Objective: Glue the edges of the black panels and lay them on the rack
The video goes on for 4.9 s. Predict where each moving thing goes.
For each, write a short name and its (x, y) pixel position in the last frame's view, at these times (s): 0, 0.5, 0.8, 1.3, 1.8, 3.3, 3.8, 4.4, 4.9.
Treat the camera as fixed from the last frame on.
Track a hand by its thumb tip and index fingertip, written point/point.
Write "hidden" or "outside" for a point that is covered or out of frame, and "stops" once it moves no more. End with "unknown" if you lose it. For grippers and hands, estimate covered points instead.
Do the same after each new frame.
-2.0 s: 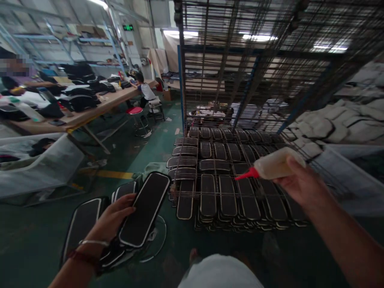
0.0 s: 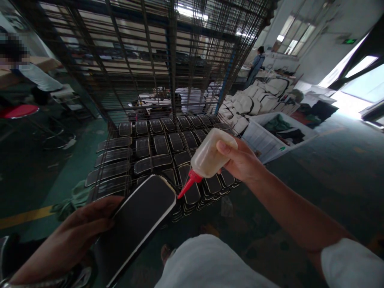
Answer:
glue bottle with red nozzle: (211, 155) (207, 150) (207, 147) (203, 166) (198, 185) (204, 177) (184, 189) (181, 192) (184, 190)
black panel with white edging: (137, 227) (141, 218) (143, 217) (146, 216) (146, 207) (142, 187) (133, 180) (146, 192) (152, 196)
left hand: (123, 222)/(125, 203) (131, 220)/(130, 199) (134, 217)/(132, 196) (138, 213)/(135, 193) (136, 204)/(134, 188) (134, 199)/(123, 192) (147, 184)/(142, 181) (156, 206)/(154, 202) (151, 196)/(148, 182)
right hand: (216, 143)/(211, 145) (213, 136)/(210, 141) (213, 136)/(212, 140) (208, 155)/(207, 154) (203, 179)/(201, 169) (212, 176)/(212, 161) (195, 177)/(186, 176) (189, 174)/(178, 179) (189, 170)/(181, 177)

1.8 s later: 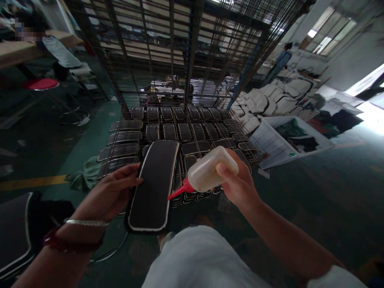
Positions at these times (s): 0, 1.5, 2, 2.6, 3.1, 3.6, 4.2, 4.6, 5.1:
glue bottle with red nozzle: (209, 171) (215, 165) (192, 175) (188, 177) (193, 175) (226, 126) (225, 129) (221, 140) (212, 157)
black panel with white edging: (155, 186) (151, 167) (144, 160) (154, 173) (162, 176) (157, 183) stops
left hand: (146, 181)/(145, 166) (143, 176)/(134, 169) (155, 166)/(151, 162) (163, 187)/(161, 183) (161, 176)/(158, 163) (150, 185)/(154, 163) (154, 185)/(155, 165) (157, 181)/(158, 166) (157, 176)/(158, 164)
right hand: (216, 165)/(212, 156) (224, 164)/(224, 151) (205, 164)/(194, 164) (199, 161)/(186, 165) (201, 156)/(191, 163) (236, 113)/(229, 114) (234, 119)/(230, 120) (230, 129)/(225, 131) (220, 148)/(216, 146)

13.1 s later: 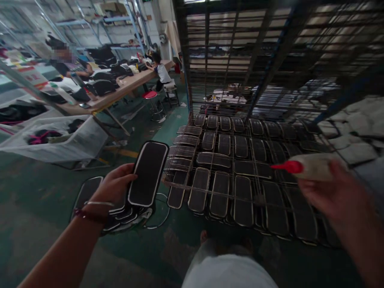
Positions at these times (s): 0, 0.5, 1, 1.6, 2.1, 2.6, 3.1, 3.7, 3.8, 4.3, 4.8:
glue bottle with red nozzle: (313, 167) outside outside outside outside outside outside (378, 157) (380, 155) (342, 141) (370, 133)
black panel with white edging: (148, 174) (235, 211) (259, 213) (258, 215) (250, 211) (247, 199) (257, 206) (257, 207) (259, 207) (263, 204) (274, 205)
left hand: (143, 178)/(142, 169) (227, 197)/(232, 186) (249, 199)/(255, 191) (247, 198)/(249, 187) (241, 193)/(238, 182) (241, 190)/(235, 176) (258, 197)/(243, 183) (260, 200)/(247, 184) (261, 200)/(246, 184) (263, 201)/(250, 182) (276, 205)/(260, 185)
right hand: (327, 158)/(322, 159) outside/(377, 132) outside outside outside outside outside (379, 149)/(367, 137) (377, 150)/(367, 135) (322, 140)/(342, 124) (361, 120)/(369, 115)

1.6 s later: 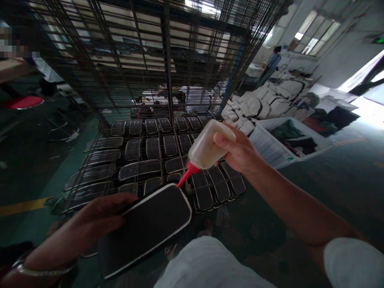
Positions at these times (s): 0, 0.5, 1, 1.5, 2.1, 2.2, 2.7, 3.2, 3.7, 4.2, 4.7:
glue bottle with red nozzle: (209, 146) (219, 155) (220, 147) (213, 146) (195, 146) (195, 144) (177, 139) (181, 130) (207, 129) (209, 131) (210, 146)
black panel with white edging: (146, 230) (142, 228) (140, 216) (143, 221) (154, 217) (155, 217) (161, 210) (158, 211) (155, 211) (154, 208) (157, 211)
left hand: (130, 218)/(139, 202) (123, 216)/(130, 201) (125, 212)/(129, 194) (135, 214)/(134, 199) (150, 211)/(149, 195) (150, 211)/(148, 195) (155, 209)/(152, 191) (153, 213)/(148, 195) (147, 212)/(144, 193) (148, 209)/(146, 191) (151, 211)/(148, 193)
right hand: (213, 135)/(208, 134) (227, 144)/(217, 141) (228, 134)/(223, 139) (217, 136)/(217, 133) (182, 143)/(196, 131) (180, 144)/(194, 130) (159, 142)/(176, 124) (158, 124)/(184, 115) (206, 111)/(210, 120) (209, 117)/(212, 124) (211, 133)/(215, 138)

